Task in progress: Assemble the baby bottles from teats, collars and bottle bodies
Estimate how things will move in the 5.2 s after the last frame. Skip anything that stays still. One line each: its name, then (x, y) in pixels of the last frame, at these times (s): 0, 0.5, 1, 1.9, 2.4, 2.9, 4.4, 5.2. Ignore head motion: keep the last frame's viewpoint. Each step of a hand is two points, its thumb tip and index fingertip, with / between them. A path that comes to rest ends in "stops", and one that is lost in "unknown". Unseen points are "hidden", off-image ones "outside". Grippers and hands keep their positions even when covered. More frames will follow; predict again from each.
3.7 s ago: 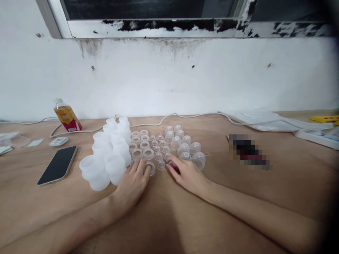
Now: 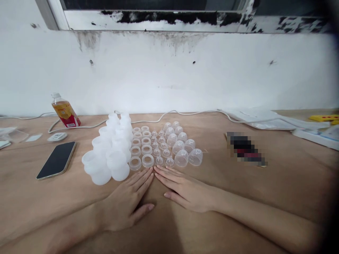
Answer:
translucent screw collar ring: (148, 161) (148, 161) (148, 161) (149, 164) (151, 169) (150, 168) (154, 161) (156, 164)
clear silicone teat: (169, 162) (169, 162) (169, 162) (170, 162) (167, 181) (172, 165) (161, 161) (158, 163)
left hand: (152, 207)/(157, 174) (151, 206)/(156, 175) (153, 199)/(158, 176) (152, 187)/(157, 173) (149, 185)/(157, 173) (152, 174)/(154, 157) (154, 167)/(155, 155) (153, 170)/(159, 155)
right hand: (166, 197)/(154, 175) (167, 194)/(154, 175) (165, 193)/(154, 176) (173, 164)/(171, 161) (168, 182)/(167, 180) (172, 170)/(168, 160) (162, 166)/(162, 163) (159, 170)/(158, 156)

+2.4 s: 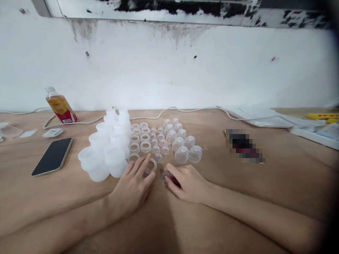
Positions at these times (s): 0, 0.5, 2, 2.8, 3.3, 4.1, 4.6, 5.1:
translucent screw collar ring: (150, 166) (150, 164) (154, 157) (157, 161) (156, 166) (154, 167) (155, 170) (155, 173)
clear silicone teat: (166, 177) (172, 161) (160, 157) (158, 159) (156, 164) (155, 169) stops
left hand: (149, 181)/(156, 170) (151, 170)/(153, 153) (154, 163)/(155, 151) (153, 166)/(159, 152) (152, 170)/(156, 162) (151, 169)/(151, 167) (153, 169)/(153, 169) (151, 173)/(151, 174)
right hand: (168, 178)/(166, 176) (172, 166)/(167, 156) (162, 162)/(162, 159) (158, 167)/(158, 152) (158, 169)/(155, 159) (157, 168)/(151, 165) (159, 167)/(151, 164) (159, 173)/(152, 169)

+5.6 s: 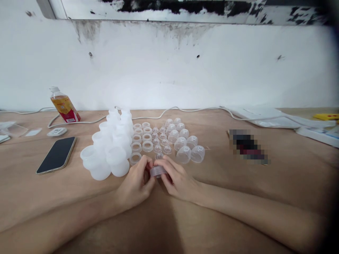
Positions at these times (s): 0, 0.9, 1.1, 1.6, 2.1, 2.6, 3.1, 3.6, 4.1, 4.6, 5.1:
translucent screw collar ring: (157, 171) (157, 176) (157, 174) (156, 174) (155, 174) (156, 170) (158, 173) (157, 171) (156, 169) (164, 164) (165, 166)
clear silicone teat: (157, 169) (157, 171) (157, 169) (156, 170) (155, 170) (156, 173) (158, 177) (157, 174) (156, 171) (158, 158) (159, 159)
left hand: (152, 176)/(153, 172) (153, 178)/(151, 175) (151, 177)/(151, 174) (151, 178)/(151, 173) (150, 177)/(151, 174) (155, 174)/(154, 172) (155, 174)/(155, 174) (153, 175)/(154, 173) (151, 172)/(153, 170) (124, 162)/(130, 144) (109, 163)/(124, 150)
right hand: (164, 174)/(153, 167) (163, 177)/(153, 170) (163, 175)/(153, 169) (162, 178)/(151, 168) (162, 176)/(151, 167) (161, 174)/(152, 163) (163, 173)/(154, 168) (163, 174)/(154, 168) (161, 172)/(153, 165) (168, 163)/(158, 156) (169, 166)/(156, 157)

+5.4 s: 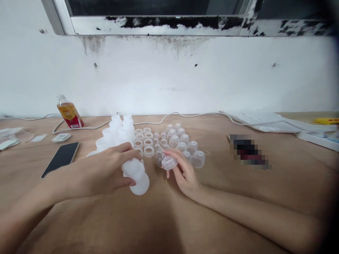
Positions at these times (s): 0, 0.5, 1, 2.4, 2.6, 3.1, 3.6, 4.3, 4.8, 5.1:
translucent screw collar ring: (169, 163) (172, 155) (171, 154) (168, 154) (169, 155) (167, 155) (169, 161) (167, 160) stops
clear silicone teat: (166, 157) (171, 148) (171, 148) (174, 150) (175, 152) (173, 153) (176, 158) (174, 157) (173, 154) (173, 154)
frosted white bottle body: (136, 176) (147, 164) (149, 165) (149, 172) (151, 171) (149, 164) stops
left hand: (130, 175)/(140, 164) (156, 173)/(151, 159) (157, 175)/(152, 155) (152, 161)/(158, 174) (158, 168)/(159, 171) (156, 172)/(154, 156) (158, 176)/(157, 157) (154, 174)/(154, 155) stops
right hand: (172, 164)/(163, 153) (176, 156)/(170, 144) (176, 155)/(175, 142) (171, 165)/(164, 146) (170, 168)/(164, 145) (167, 166)/(159, 147) (166, 162)/(164, 158) (167, 155)/(167, 161) (169, 161)/(163, 152) (171, 156)/(164, 150)

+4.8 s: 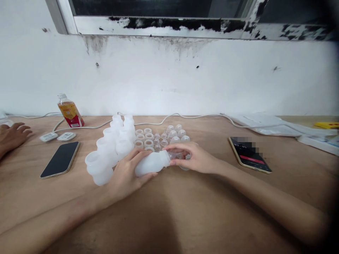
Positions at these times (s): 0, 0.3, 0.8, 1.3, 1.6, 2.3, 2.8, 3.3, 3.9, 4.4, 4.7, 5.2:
translucent screw collar ring: (166, 159) (168, 159) (164, 159) (165, 159) (165, 161) (157, 145) (156, 143) (153, 141) (159, 148) (162, 151) (163, 152) (164, 156)
clear silicone teat: (174, 155) (174, 155) (171, 156) (173, 157) (173, 158) (163, 138) (162, 137) (158, 134) (165, 143) (168, 146) (170, 147) (171, 151)
frosted white bottle body: (150, 164) (152, 165) (150, 163) (151, 164) (152, 163) (145, 156) (144, 157) (143, 156) (145, 160) (147, 164) (147, 168) (147, 172)
clear dome bottle cap: (184, 163) (184, 163) hidden hidden hidden (185, 162) (180, 145) (173, 136) (170, 141) (169, 146) (171, 147) (171, 151)
left hand: (155, 173)/(154, 154) (156, 173)/(154, 155) (155, 173)/(152, 153) (156, 174)/(154, 156) (150, 171)/(154, 154) (152, 161)/(148, 151) (151, 158)/(149, 151) (148, 154)/(148, 149) (151, 160)/(148, 156) (154, 163)/(150, 160) (153, 162)/(151, 164) (154, 163)/(152, 167)
right hand: (169, 162)/(164, 153) (172, 157)/(165, 151) (167, 160)/(162, 153) (166, 165)/(163, 155) (164, 163)/(165, 156) (185, 162)/(182, 156) (184, 145)/(178, 137) (179, 136)/(176, 132) (176, 141)/(170, 135) (173, 151)/(165, 136) (174, 155)/(166, 138) (173, 160)/(165, 144)

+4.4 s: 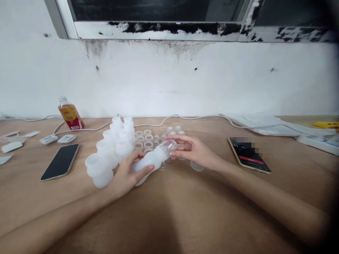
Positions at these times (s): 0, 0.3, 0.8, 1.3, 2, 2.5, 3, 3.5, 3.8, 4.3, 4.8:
translucent screw collar ring: (162, 152) (163, 154) (164, 158) (163, 156) (210, 119) (201, 120) stops
clear silicone teat: (168, 147) (169, 149) (170, 153) (170, 151) (214, 114) (203, 115) stops
frosted white bottle body: (147, 166) (147, 170) (147, 174) (147, 168) (203, 128) (197, 129) stops
clear dome bottle cap: (169, 148) (170, 149) (171, 153) (171, 150) (214, 115) (203, 116) stops
left hand: (154, 165)/(150, 162) (153, 164)/(151, 166) (154, 165)/(152, 169) (154, 170)/(149, 164) (160, 207)/(174, 187) (162, 208)/(172, 198) (157, 213)/(168, 183) (153, 213)/(162, 178) (154, 208)/(163, 177) unknown
right hand: (173, 153)/(164, 138) (174, 157)/(165, 140) (172, 162)/(165, 146) (171, 160)/(165, 143) (203, 124)/(219, 100) (195, 124)/(206, 109) (185, 144)/(188, 120) (169, 195)/(158, 177) (169, 192)/(158, 177) (169, 189)/(157, 177) (169, 189)/(156, 177)

